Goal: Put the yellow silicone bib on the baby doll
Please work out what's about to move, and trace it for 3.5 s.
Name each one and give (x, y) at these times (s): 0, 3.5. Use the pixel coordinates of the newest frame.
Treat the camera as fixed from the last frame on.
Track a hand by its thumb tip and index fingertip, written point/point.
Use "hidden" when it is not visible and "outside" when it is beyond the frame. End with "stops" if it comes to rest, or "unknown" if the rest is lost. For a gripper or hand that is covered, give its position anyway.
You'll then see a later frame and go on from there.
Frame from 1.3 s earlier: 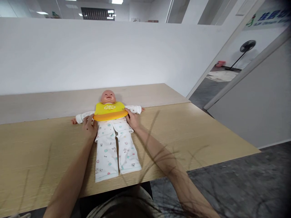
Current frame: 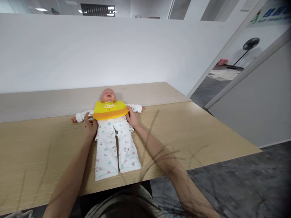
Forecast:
right hand: (128, 113)/(126, 106) (124, 99)/(123, 102)

